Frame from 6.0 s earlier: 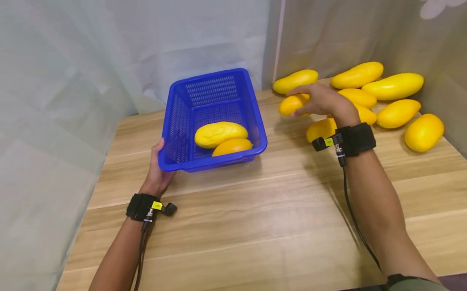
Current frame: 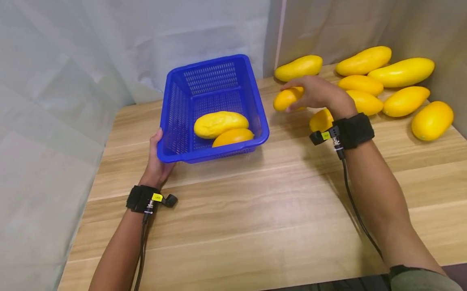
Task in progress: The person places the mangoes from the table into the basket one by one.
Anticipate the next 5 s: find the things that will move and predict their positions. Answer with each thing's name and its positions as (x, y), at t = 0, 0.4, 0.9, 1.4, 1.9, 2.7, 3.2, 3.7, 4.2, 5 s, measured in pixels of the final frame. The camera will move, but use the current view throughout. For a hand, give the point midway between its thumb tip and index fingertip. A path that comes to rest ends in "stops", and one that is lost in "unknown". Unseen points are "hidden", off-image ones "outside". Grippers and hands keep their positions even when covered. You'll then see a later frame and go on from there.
small orange-yellow mango: (288, 98) (288, 99) (287, 98) (288, 96) (287, 93) (281, 93) (271, 98) (259, 103) (247, 113) (210, 136)
right hand: (275, 99) (275, 100) (275, 99) (275, 98) (274, 95) (266, 95) (257, 100) (245, 106) (233, 115) (198, 134)

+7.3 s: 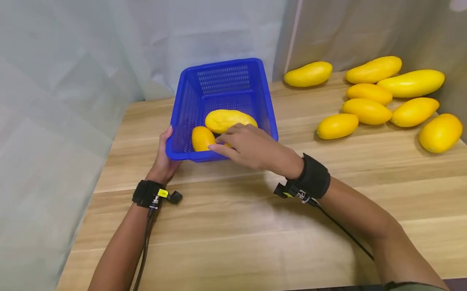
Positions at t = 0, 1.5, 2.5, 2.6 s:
right hand: (206, 146) (251, 104) (277, 74) (280, 74)

